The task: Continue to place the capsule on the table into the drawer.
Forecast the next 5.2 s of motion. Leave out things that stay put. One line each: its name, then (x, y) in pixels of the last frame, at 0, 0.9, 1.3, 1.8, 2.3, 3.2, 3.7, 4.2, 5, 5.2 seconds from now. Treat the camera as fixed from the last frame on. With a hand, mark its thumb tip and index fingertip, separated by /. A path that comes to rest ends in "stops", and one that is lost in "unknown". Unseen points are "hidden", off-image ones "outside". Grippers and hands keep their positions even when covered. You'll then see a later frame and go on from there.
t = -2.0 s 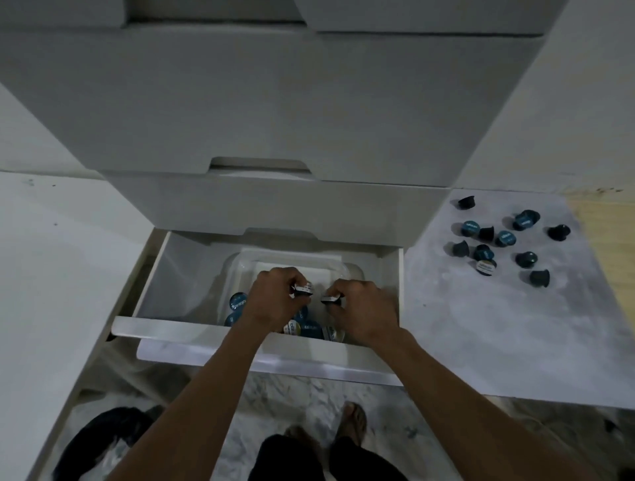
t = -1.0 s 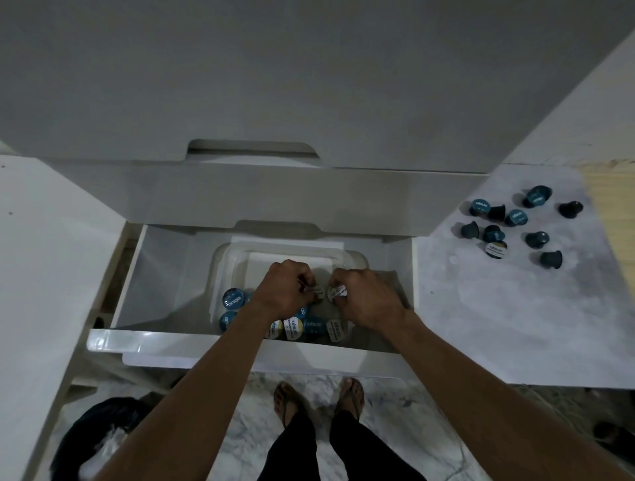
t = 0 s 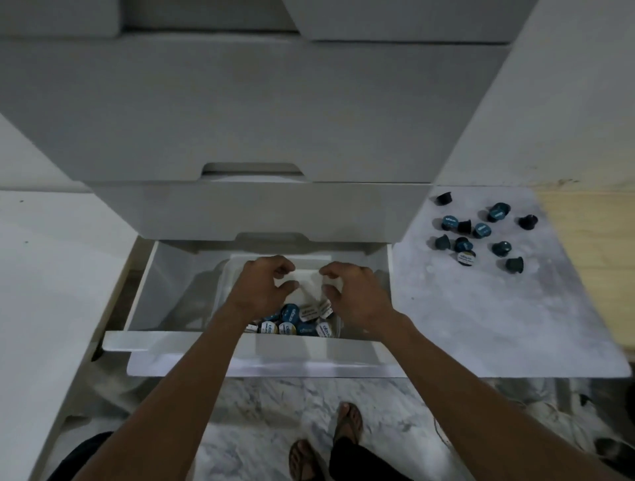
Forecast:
white-lidded coffee capsule: (465, 258) (465, 258) (465, 258) (465, 259) (473, 265) (472, 246) (280, 294) (222, 277) (241, 286) (242, 286)
white-lidded coffee capsule: (514, 265) (514, 265) (514, 265) (512, 264) (508, 269) (513, 244) (379, 282) (270, 270) (257, 286) (259, 288)
left hand: (297, 282)/(291, 270) (500, 235)/(492, 226) (487, 254)/(469, 244) (481, 255)/(461, 254) (480, 271)/(472, 257) (484, 252)/(478, 240) (290, 304)/(281, 291) (226, 287)/(221, 274) (238, 292)/(236, 288) (238, 293)/(236, 288)
right hand: (324, 286)/(320, 270) (584, 218)/(582, 209) (539, 249)/(542, 244) (510, 262)/(509, 255) (510, 275)/(512, 265) (512, 249)/(520, 238) (377, 294)/(383, 282) (267, 278)/(270, 271) (261, 295)/(258, 286) (265, 296)/(258, 285)

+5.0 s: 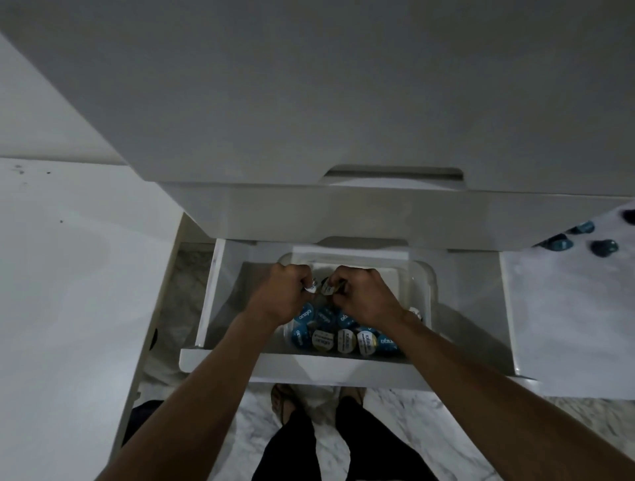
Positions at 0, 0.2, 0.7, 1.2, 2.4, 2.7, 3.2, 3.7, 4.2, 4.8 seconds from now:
blue-lidded coffee capsule: (534, 239) (534, 239) (534, 239) (534, 239) (534, 239) (534, 239) (534, 239) (537, 244) (540, 244) (567, 248)
blue-lidded coffee capsule: (559, 243) (559, 243) (559, 243) (559, 243) (559, 243) (559, 243) (559, 243) (555, 239) (561, 236) (600, 241)
left hand: (310, 294)/(308, 289) (310, 295)/(307, 289) (313, 286)/(317, 282) (308, 281)/(311, 269) (613, 335)/(595, 306) outside (575, 249)/(571, 229) (549, 246)/(548, 241) (552, 249)/(544, 239) (585, 255)/(579, 243)
right hand: (336, 299)/(331, 288) (340, 300)/(332, 287) (331, 299)/(327, 289) (328, 289)/(327, 274) outside outside (618, 264)/(604, 249) (568, 255)/(554, 240) (563, 241)/(560, 233) (600, 248)/(601, 237)

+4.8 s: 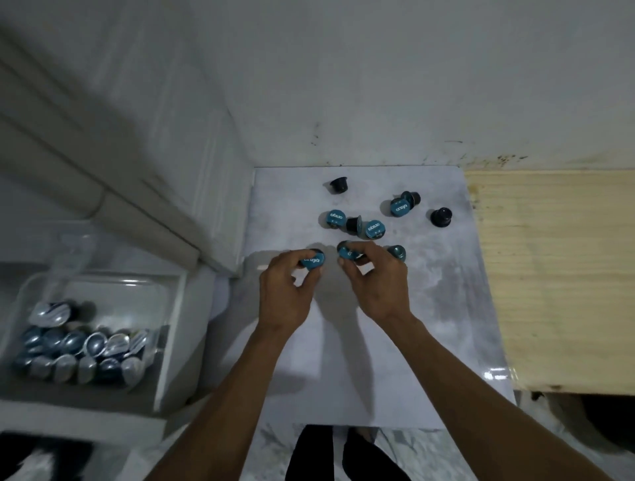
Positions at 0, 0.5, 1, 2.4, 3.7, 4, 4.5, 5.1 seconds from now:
blue-lidded coffee capsule: (313, 259) (151, 306) outside (73, 314) (78, 318) stops
blue-lidded coffee capsule: (347, 251) (204, 298) (77, 319) (106, 318) stops
left hand: (322, 268)/(316, 254) (152, 323)/(135, 304) outside (57, 328)/(67, 312) outside (55, 420)/(52, 384) (329, 326)/(324, 304) (339, 237)/(327, 209)
right hand: (344, 258)/(345, 247) (195, 316)/(198, 297) (60, 339)/(62, 324) (94, 329)/(92, 317) (4, 366)/(32, 323) (47, 430)/(90, 377) (389, 313)/(400, 289) (386, 263)/(390, 242)

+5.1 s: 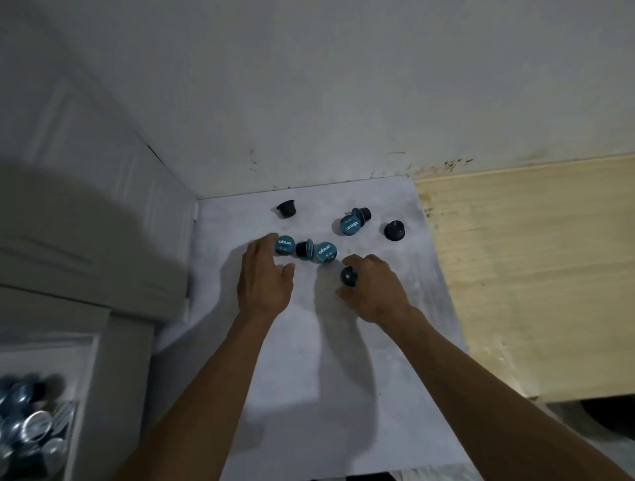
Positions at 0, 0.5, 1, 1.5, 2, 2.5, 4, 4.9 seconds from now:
blue-lidded coffee capsule: (285, 245) (285, 246) (287, 248) (276, 268) (66, 399) outside (37, 374) (49, 385)
blue-lidded coffee capsule: (349, 276) (342, 263) (344, 276) (336, 278) (160, 356) outside (66, 377) (64, 389)
left hand: (289, 265)/(273, 236) (292, 258)/(282, 243) (293, 258)/(284, 247) (285, 278)/(274, 267) (74, 424)/(47, 401) outside (22, 395)/(25, 385) (27, 382)/(46, 367)
right hand: (342, 287)/(344, 263) (337, 270)/(337, 246) (341, 285)/(349, 276) (333, 290)/(342, 277) (140, 391)/(164, 356) outside (52, 390)/(57, 371) (49, 385)/(54, 391)

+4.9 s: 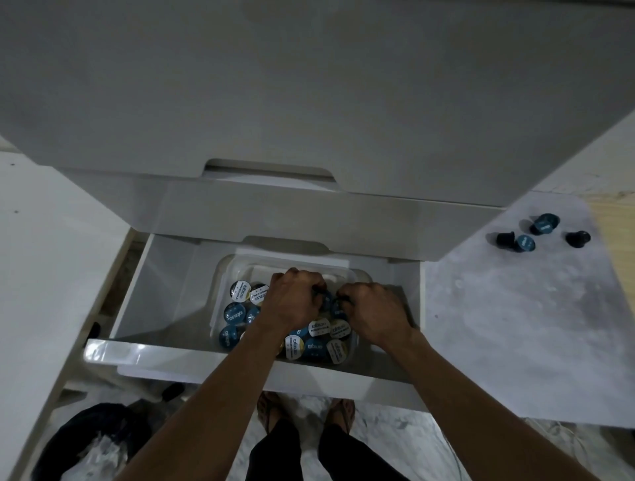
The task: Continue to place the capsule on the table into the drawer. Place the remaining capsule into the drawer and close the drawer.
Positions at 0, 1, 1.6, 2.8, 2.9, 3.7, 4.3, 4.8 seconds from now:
blue-lidded coffee capsule: (506, 240) (506, 240) (506, 240) (509, 233) (506, 234) (535, 224) (470, 297) (263, 292)
blue-lidded coffee capsule: (525, 243) (525, 243) (525, 243) (525, 243) (525, 242) (557, 237) (518, 283) (373, 303)
left hand: (320, 293)/(325, 285) (327, 293)/(320, 272) (539, 347)/(525, 319) (512, 243)/(506, 228) (509, 245)/(501, 231) (533, 236)/(526, 222) (461, 311)/(456, 291) (271, 303)/(261, 287)
right hand: (344, 298)/(339, 304) (361, 297)/(367, 273) (575, 349)/(581, 323) (525, 250)/(526, 242) (523, 248)/(527, 242) (553, 248)/(561, 237) (511, 302)/(520, 281) (366, 323)/(377, 303)

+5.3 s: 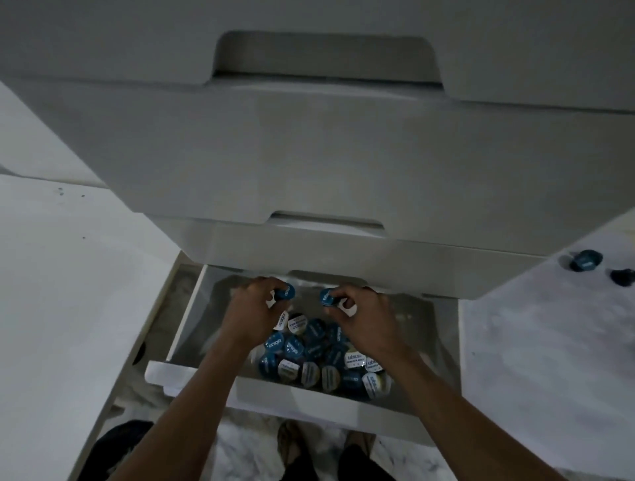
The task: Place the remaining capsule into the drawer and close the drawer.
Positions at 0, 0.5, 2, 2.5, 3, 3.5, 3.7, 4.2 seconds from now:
blue-lidded coffee capsule: (329, 298) (304, 303) (305, 305) (305, 305) (305, 305) (305, 305) (305, 305) hidden
left hand: (287, 302)/(286, 288) (287, 305)/(291, 292) (284, 301)/(283, 307) (289, 302)/(287, 299) (340, 329)/(337, 313) (630, 380)/(610, 355) outside (629, 273)/(614, 255)
right hand: (328, 309)/(327, 297) (307, 309)/(306, 297) (309, 311)/(308, 301) (313, 309)/(315, 300) (354, 330)/(362, 316) outside outside outside

